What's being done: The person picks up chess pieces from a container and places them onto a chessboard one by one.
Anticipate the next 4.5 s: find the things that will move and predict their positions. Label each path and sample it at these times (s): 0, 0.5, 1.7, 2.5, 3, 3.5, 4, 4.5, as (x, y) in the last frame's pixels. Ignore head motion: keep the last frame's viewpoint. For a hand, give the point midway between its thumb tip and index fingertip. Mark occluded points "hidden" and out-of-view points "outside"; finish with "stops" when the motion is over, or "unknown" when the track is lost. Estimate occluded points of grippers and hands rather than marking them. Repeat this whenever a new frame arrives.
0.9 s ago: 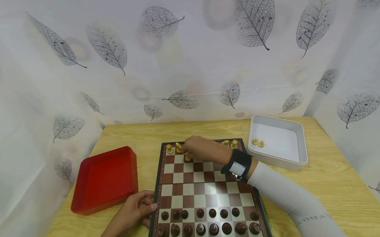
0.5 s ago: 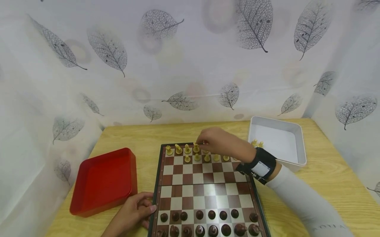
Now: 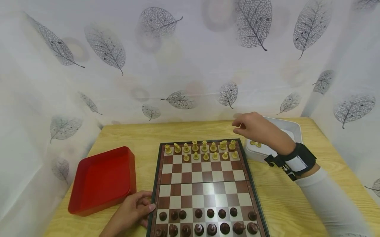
cream chess pawn: (259, 144) (259, 144) (262, 139) hidden hidden (185, 150) (177, 156) hidden
right hand: (233, 130) (255, 134) (260, 137) (241, 128) (212, 138) (185, 151) (173, 157) (174, 160)

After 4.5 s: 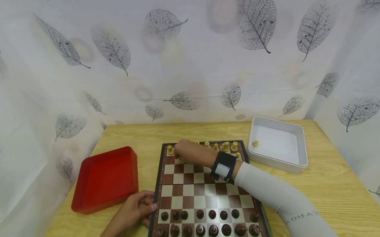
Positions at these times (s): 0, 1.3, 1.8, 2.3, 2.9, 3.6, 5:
cream chess pawn: (256, 143) (256, 143) (256, 143) (256, 143) (255, 143) (258, 135) (180, 148)
right hand: (176, 160) (197, 141) (235, 129) (255, 138) (255, 144) (256, 134) (179, 147)

